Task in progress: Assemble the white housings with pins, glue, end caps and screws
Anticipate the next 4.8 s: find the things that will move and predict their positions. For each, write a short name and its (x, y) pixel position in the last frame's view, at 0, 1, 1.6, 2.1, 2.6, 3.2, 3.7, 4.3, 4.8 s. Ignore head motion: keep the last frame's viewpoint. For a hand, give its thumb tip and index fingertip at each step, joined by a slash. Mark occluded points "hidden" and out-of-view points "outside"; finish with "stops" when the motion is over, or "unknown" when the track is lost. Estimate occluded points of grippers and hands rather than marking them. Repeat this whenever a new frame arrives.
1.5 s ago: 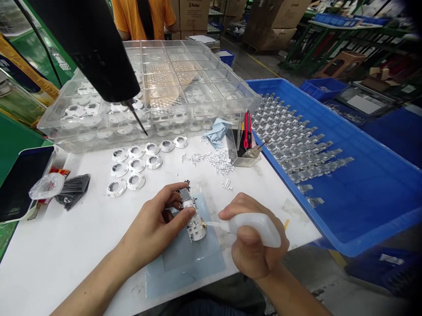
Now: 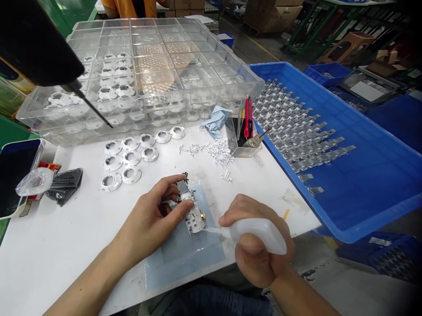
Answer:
translucent glue squeeze bottle: (257, 235) (268, 230) (254, 228) (309, 230) (269, 138) (258, 140) stops
thin metal rod tool: hidden hidden hidden hidden hidden hidden hidden (275, 147) (236, 176)
right hand: (242, 238)/(223, 226) (257, 227)/(230, 221) (243, 226)/(224, 222) (310, 227)/(264, 211) (272, 132)/(272, 125) (256, 165)/(254, 156) (247, 167)/(245, 157) (300, 135)/(295, 134) (249, 168)/(245, 169)

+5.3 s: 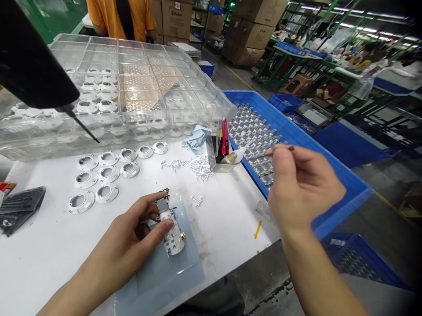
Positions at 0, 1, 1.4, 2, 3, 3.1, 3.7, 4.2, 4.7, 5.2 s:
white cylindrical housing: (171, 233) (171, 233) (171, 233) (171, 234) (170, 234) (166, 233) (161, 226) stops
thin metal rod tool: (212, 190) (209, 185) (204, 185) (261, 141) hidden hidden hidden hidden hidden hidden
small white pin: hidden hidden hidden hidden hidden hidden (194, 216) (176, 248) (169, 244) hidden
left hand: (170, 215)/(165, 196) (171, 215)/(167, 196) (170, 215)/(166, 195) (170, 215)/(166, 195) (169, 219)/(167, 196) (168, 220)/(164, 194) (166, 213)/(167, 203) (165, 214)/(167, 206) (164, 213)/(165, 207) (166, 215)/(167, 210)

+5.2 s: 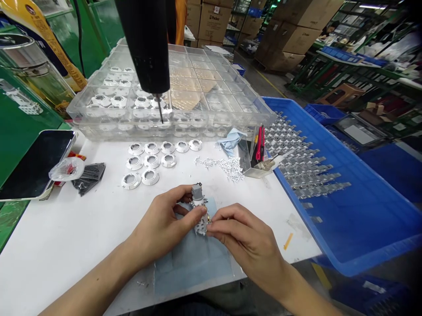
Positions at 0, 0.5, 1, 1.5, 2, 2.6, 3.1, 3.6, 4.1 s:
white cylindrical housing: (200, 214) (203, 210) (192, 200) (194, 203) (195, 196) (194, 203) (200, 218) (201, 222) (201, 225)
white ring end cap: (195, 145) (195, 145) (195, 145) (197, 140) (248, 202) (235, 217) (230, 215) (223, 222) (223, 224)
left hand: (207, 205)/(206, 201) (207, 209)/(201, 194) (206, 209)/(204, 182) (210, 210)/(204, 186) (208, 199)/(203, 186) (210, 206)/(203, 189) (209, 228)/(218, 205) (211, 234)/(221, 214) (217, 236)/(225, 217)
right hand: (215, 230)/(208, 229) (217, 222)/(218, 195) (204, 182)/(202, 167) (199, 146)/(198, 148) (249, 206)/(238, 194) (241, 227)/(229, 209) (233, 230)/(227, 196) (229, 239)/(219, 202) (225, 243)/(214, 202)

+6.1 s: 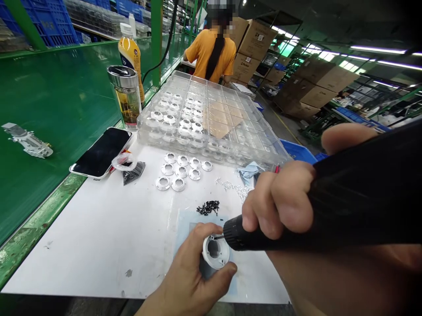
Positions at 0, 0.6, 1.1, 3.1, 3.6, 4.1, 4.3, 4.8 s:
white cylindrical housing: (211, 259) (211, 260) (182, 250) (202, 247) (210, 251) (213, 255) (218, 261) (218, 261)
white ring end cap: (216, 251) (216, 251) (183, 235) (210, 238) (219, 250) (218, 252) (222, 258) (224, 259)
black electric screwdriver: (343, 197) (346, 201) hidden hidden hidden (388, 224) (414, 229) (419, 256)
left hand: (229, 264)/(224, 230) (229, 264)/(224, 233) (203, 246)/(187, 213) (216, 252)/(212, 221) (233, 261)/(220, 236) (232, 263)/(227, 231) (236, 266)/(236, 242) (237, 267)/(237, 243)

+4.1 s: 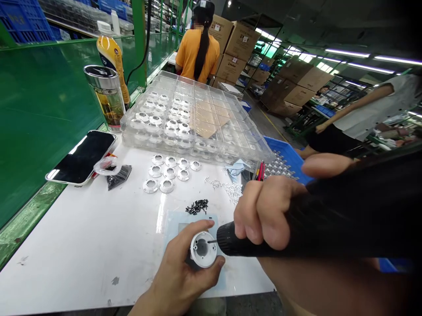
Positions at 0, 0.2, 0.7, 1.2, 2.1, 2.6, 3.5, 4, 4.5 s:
white cylindrical housing: (199, 253) (204, 258) (205, 258) (185, 242) (183, 254) (181, 258) (182, 258) (185, 243) (198, 250)
white ring end cap: (204, 249) (208, 255) (210, 255) (188, 229) (193, 250) (189, 254) (184, 254) (188, 229) (208, 248)
black electric screwdriver: (336, 211) hidden hidden (360, 225) (358, 198) hidden hidden hidden hidden
left hand: (218, 258)/(212, 229) (221, 261)/(221, 238) (223, 262)/(222, 239) (193, 242)/(184, 204) (198, 245)/(198, 236) (201, 246)/(198, 238) (205, 244)/(197, 235) (209, 246)/(192, 213) (217, 261)/(206, 233)

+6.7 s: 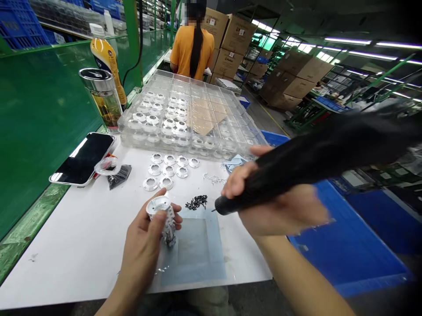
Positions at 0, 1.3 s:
white cylindrical housing: (166, 226) (188, 209)
white ring end cap: (158, 206) (194, 200)
left hand: (166, 204)/(164, 192) (198, 206)/(194, 200)

